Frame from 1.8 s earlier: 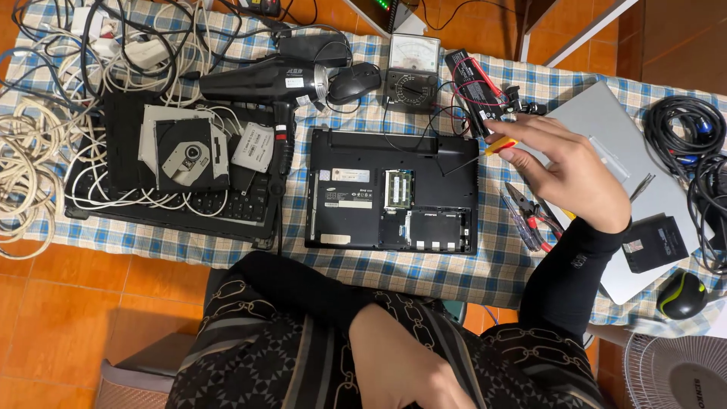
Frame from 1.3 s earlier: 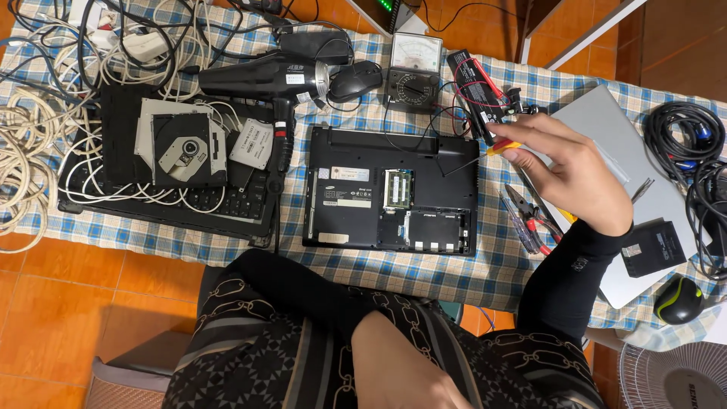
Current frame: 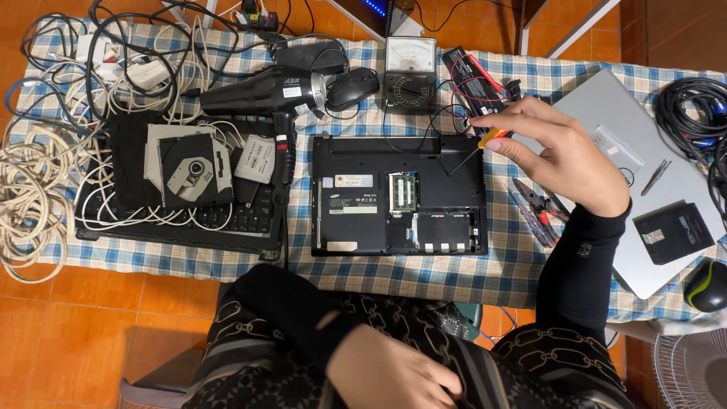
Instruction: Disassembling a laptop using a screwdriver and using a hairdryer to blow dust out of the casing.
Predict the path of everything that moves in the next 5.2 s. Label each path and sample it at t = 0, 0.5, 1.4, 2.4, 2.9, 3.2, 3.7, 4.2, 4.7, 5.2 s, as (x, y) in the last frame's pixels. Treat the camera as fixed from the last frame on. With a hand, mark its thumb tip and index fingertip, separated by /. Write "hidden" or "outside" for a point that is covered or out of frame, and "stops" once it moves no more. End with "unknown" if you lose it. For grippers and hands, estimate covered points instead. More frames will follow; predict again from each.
red and yellow screwdriver: (480, 147) (484, 149) (493, 149) (495, 145) (494, 146) (491, 150) (489, 150) (490, 151) (490, 146) (495, 140)
right hand: (488, 150)/(475, 123) (492, 158)/(481, 126) (501, 152)/(491, 123) (499, 153)/(488, 120) (500, 153)/(491, 117) (499, 154)/(487, 126) (496, 153)/(484, 123) (497, 155)/(490, 121) (496, 146)/(490, 111) (500, 145)/(492, 114)

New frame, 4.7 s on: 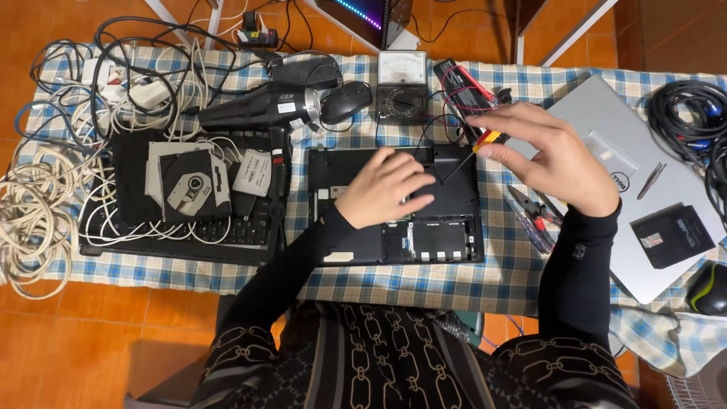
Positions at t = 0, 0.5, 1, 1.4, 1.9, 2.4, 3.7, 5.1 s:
left hand: (430, 196)/(429, 176) (428, 210)/(426, 188) (426, 210)/(428, 190) stops

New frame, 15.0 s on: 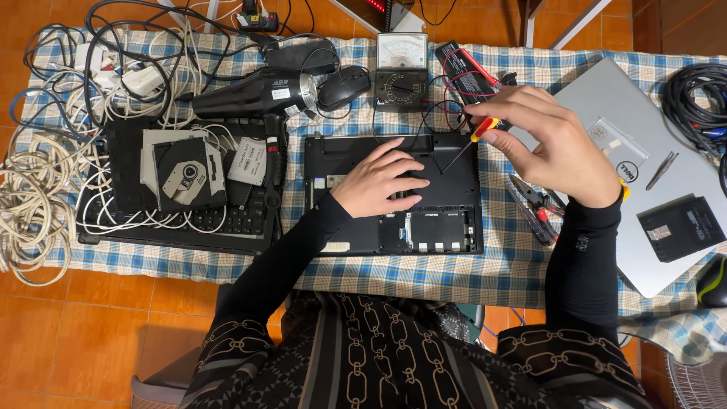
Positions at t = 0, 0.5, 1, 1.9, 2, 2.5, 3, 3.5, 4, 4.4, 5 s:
red and yellow screwdriver: (474, 139) (473, 140) (474, 140) (479, 138) (484, 132) (493, 144) (498, 149) (500, 146) (498, 148) stops
right hand: (479, 141)/(471, 112) (479, 146)/(469, 119) (477, 145)/(468, 121) (477, 137)/(475, 108) (484, 124)/(490, 96) (505, 140)/(528, 112) (508, 150)/(536, 123) (507, 145)/(538, 114) (502, 148)/(536, 119) (506, 147)/(538, 117) (499, 148)/(534, 119)

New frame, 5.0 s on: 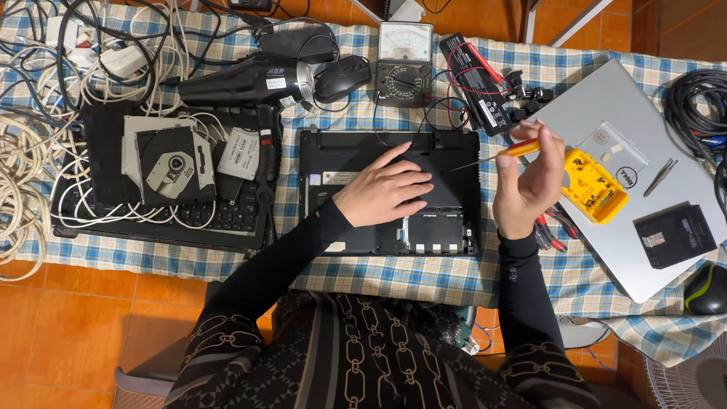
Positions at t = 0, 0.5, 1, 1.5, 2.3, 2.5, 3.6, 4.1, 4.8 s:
right hand: (503, 153)/(544, 126) (499, 152)/(538, 128) (501, 153)/(539, 132) (511, 154)/(547, 124) (511, 155)/(543, 128) (506, 155)/(540, 133) stops

